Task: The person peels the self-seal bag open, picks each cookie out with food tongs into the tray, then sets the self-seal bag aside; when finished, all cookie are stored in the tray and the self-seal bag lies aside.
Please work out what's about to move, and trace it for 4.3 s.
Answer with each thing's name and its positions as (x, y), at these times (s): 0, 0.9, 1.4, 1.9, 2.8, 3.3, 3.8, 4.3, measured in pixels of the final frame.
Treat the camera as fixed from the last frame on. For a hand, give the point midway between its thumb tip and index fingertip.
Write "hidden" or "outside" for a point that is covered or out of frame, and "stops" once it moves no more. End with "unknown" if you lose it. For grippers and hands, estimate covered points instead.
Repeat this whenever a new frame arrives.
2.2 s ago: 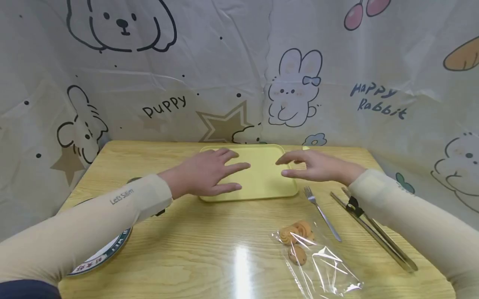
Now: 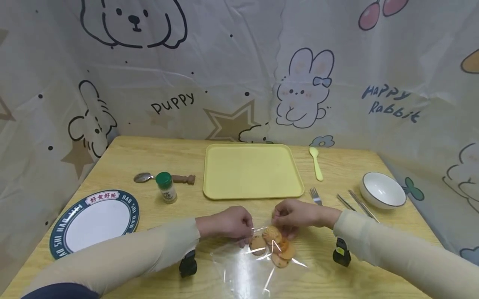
clear self-seal bag of cookies: (256, 262) (225, 244) (224, 245) (226, 245) (229, 246) stops
round golden cookie: (272, 235) (252, 229) stops
left hand: (250, 234) (239, 215) stops
right hand: (273, 224) (261, 223) (257, 215) (258, 217) (262, 214) (253, 216) stops

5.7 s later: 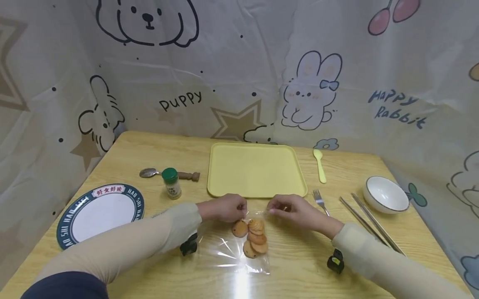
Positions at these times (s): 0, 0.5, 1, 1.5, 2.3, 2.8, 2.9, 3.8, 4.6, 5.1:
right hand: (269, 209) (265, 222) (263, 222) (270, 223) (266, 232) (273, 237) (274, 235) (273, 245) (273, 252) (275, 256)

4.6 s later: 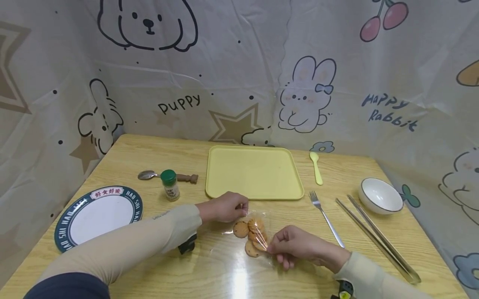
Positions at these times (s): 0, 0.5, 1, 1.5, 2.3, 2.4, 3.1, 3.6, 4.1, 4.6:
left hand: (245, 213) (244, 212) (244, 213) (245, 213) (244, 211) (243, 208) (231, 230) (231, 226) (227, 225) (239, 227)
right hand: (271, 252) (273, 256) (268, 262) (275, 270) (267, 234) (264, 233) (264, 230) stops

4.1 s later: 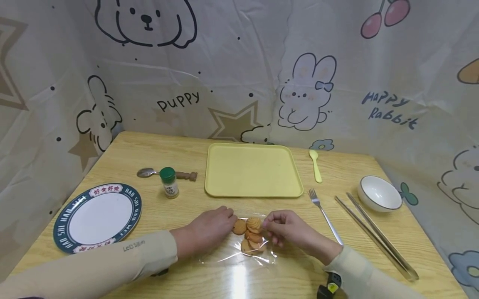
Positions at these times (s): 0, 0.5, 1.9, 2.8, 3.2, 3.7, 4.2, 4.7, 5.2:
metal food tongs: (377, 234) (377, 234) (377, 234) (377, 234) (377, 234) (377, 234) (376, 230) (376, 228) (372, 217)
left hand: (226, 223) (238, 224) (245, 230) (241, 220) (236, 220) (234, 219) stops
right hand: (262, 226) (263, 224) (259, 226) (270, 221) (272, 219) (290, 221) (374, 225) (373, 234) (372, 223)

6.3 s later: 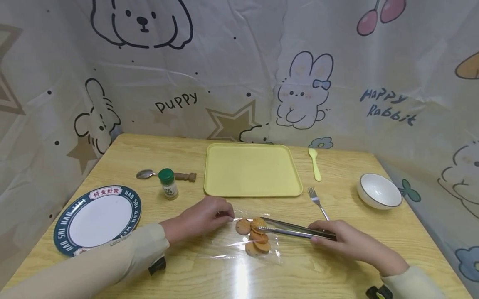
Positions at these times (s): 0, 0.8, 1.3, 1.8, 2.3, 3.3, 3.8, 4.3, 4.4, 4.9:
metal food tongs: (305, 231) (334, 226) (298, 178) (261, 163) (255, 164) (330, 217) (311, 232) (307, 228) stops
round golden cookie: (259, 224) (288, 215) (263, 166) (230, 153) (224, 156) stops
right hand: (307, 233) (339, 228) (303, 181) (263, 167) (258, 167) (336, 219) (316, 233) (310, 229) stops

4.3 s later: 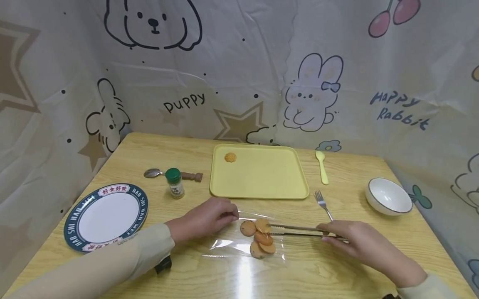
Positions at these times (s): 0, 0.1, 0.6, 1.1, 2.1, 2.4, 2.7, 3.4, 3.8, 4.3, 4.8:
metal food tongs: (314, 232) (314, 231) (313, 229) (314, 225) (303, 177) (285, 172) (282, 173) (303, 168) (336, 209) (327, 235) (323, 237)
round golden cookie: (263, 226) (263, 226) (263, 225) (266, 219) (266, 157) (252, 155) stops
right hand: (317, 232) (318, 231) (317, 228) (322, 227) (305, 180) (284, 173) (281, 174) (307, 173) (339, 209) (331, 236) (327, 238)

